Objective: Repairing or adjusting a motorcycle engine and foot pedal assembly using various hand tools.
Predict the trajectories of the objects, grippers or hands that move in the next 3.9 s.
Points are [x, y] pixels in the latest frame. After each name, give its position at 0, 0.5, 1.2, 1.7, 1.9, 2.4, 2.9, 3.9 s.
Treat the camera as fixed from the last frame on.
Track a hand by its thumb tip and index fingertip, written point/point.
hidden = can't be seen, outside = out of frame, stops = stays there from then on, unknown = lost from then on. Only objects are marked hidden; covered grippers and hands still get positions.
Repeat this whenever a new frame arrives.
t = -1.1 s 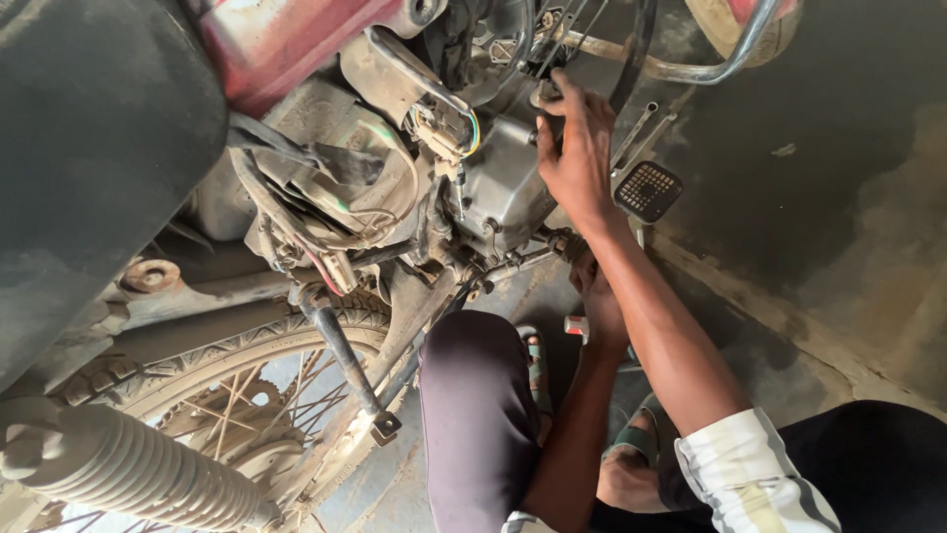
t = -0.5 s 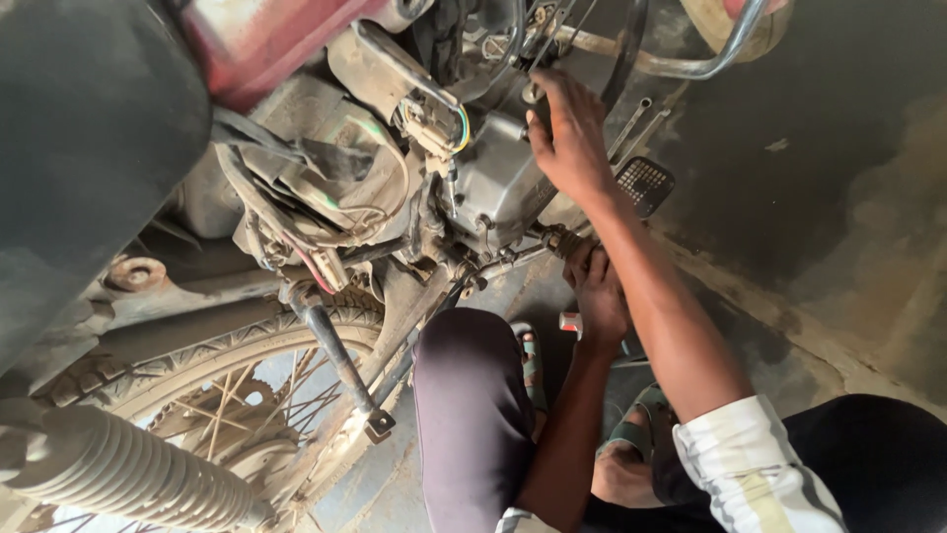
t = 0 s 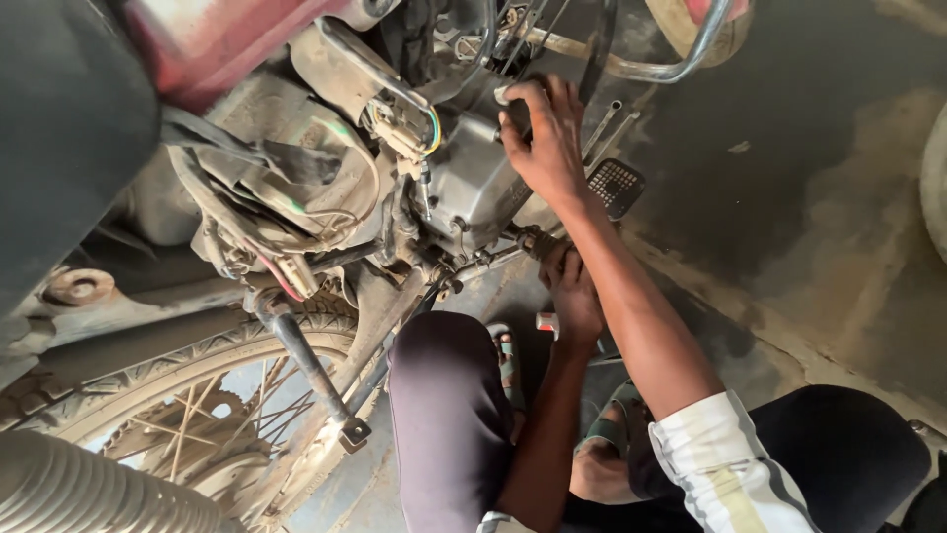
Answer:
right hand: [507, 118]/[513, 93] [503, 115]/[514, 92] [504, 117]/[517, 96] [506, 116]/[509, 90] [506, 112]/[519, 81] [504, 114]/[510, 86] [505, 116]/[512, 94] [514, 110]/[516, 69]

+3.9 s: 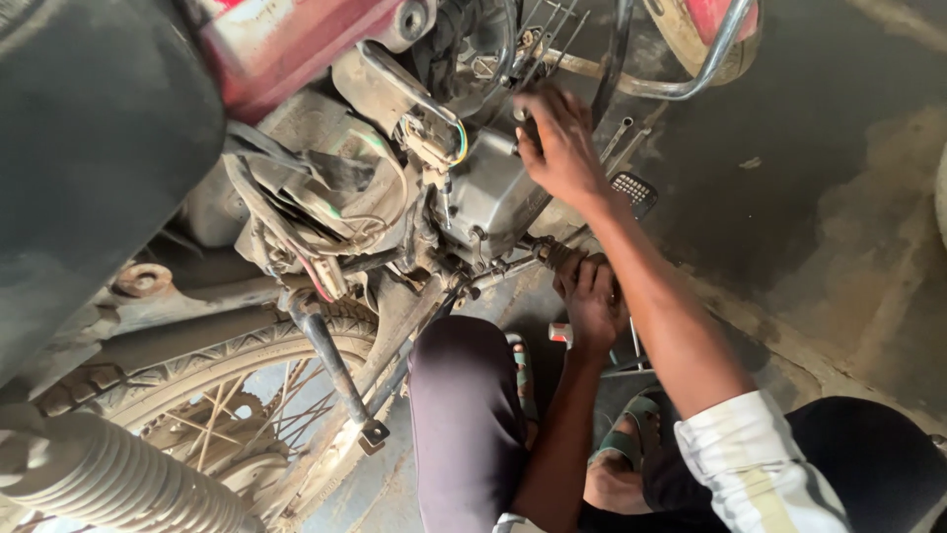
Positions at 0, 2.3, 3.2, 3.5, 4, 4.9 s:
small metal clutch lever arm: [522, 111] hidden hidden [545, 112] hidden hidden
left hand: [625, 295]/[614, 270] [637, 275]/[614, 250] [648, 279]/[635, 256] [647, 239]/[631, 224] [528, 121]/[512, 92] [528, 112]/[513, 112]
right hand: [527, 130]/[529, 92] [508, 91]/[530, 73] [521, 95]/[547, 66] [632, 144]/[656, 116] [731, 234]/[754, 218] [728, 234]/[747, 224]

